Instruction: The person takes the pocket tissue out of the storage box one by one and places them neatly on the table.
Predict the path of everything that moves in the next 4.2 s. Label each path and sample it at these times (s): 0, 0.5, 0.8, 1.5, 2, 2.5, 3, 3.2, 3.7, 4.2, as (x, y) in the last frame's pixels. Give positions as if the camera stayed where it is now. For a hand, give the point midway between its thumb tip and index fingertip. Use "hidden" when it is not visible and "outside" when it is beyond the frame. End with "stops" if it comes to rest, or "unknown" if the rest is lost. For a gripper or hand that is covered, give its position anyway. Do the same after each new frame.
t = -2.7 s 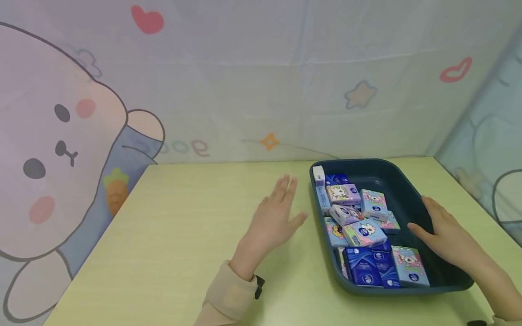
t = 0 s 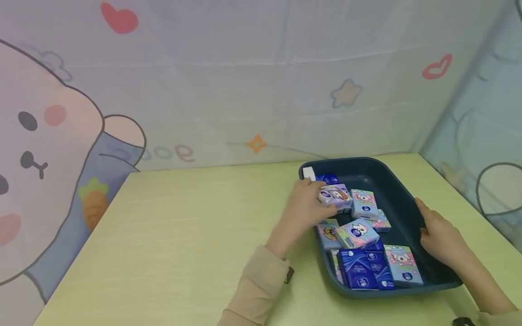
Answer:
purple tissue pack with cartoon girl: hidden (287, 171) (277, 176) (279, 191) (282, 196) (284, 197) stops

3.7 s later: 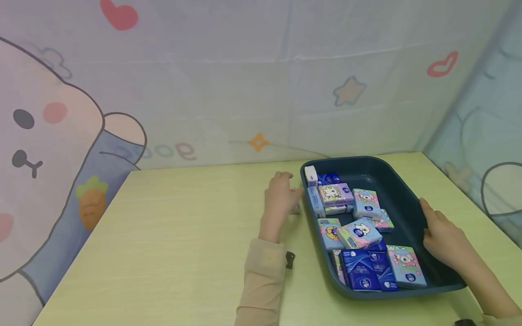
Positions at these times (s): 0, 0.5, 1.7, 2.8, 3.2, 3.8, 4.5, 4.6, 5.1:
blue and pink tissue pack: (316, 201) (316, 201) hidden (321, 208) (322, 205) (319, 199) (302, 190) (296, 188) (276, 191)
left hand: (293, 181) (309, 188) (317, 199) (317, 196) (317, 195) (310, 191) (293, 189) (288, 188) (273, 190)

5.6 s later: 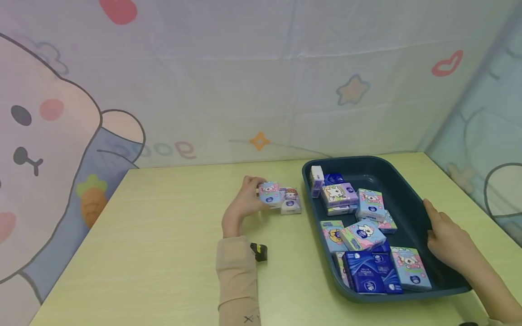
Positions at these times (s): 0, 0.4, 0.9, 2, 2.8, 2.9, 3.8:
left hand: (266, 193) (265, 194) (264, 196) (264, 195) (272, 181) (279, 176) (313, 169)

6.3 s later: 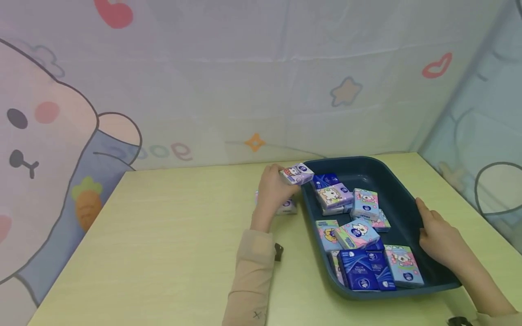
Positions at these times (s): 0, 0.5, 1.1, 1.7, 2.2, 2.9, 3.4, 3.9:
purple tissue pack with cartoon girl: (297, 174) (257, 178) (240, 190) (243, 200) stops
left hand: (286, 177) (252, 184) (237, 192) (236, 202) (241, 203) (241, 203) (239, 195) (268, 181)

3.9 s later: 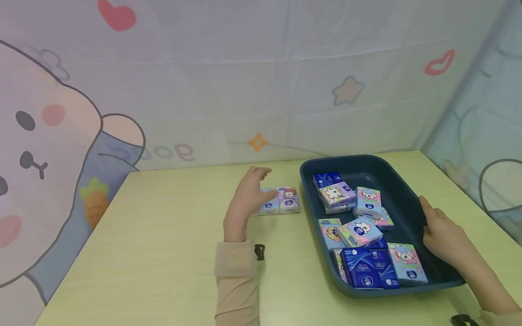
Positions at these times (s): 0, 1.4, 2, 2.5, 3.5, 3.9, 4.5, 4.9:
blue tissue pack with yellow cartoon: hidden (336, 237) (336, 233) (336, 229) (335, 221) (323, 212) (296, 201) (272, 196)
left hand: (271, 180) (331, 228) (328, 230) (332, 228) (324, 215) (313, 207) (291, 199) (268, 195)

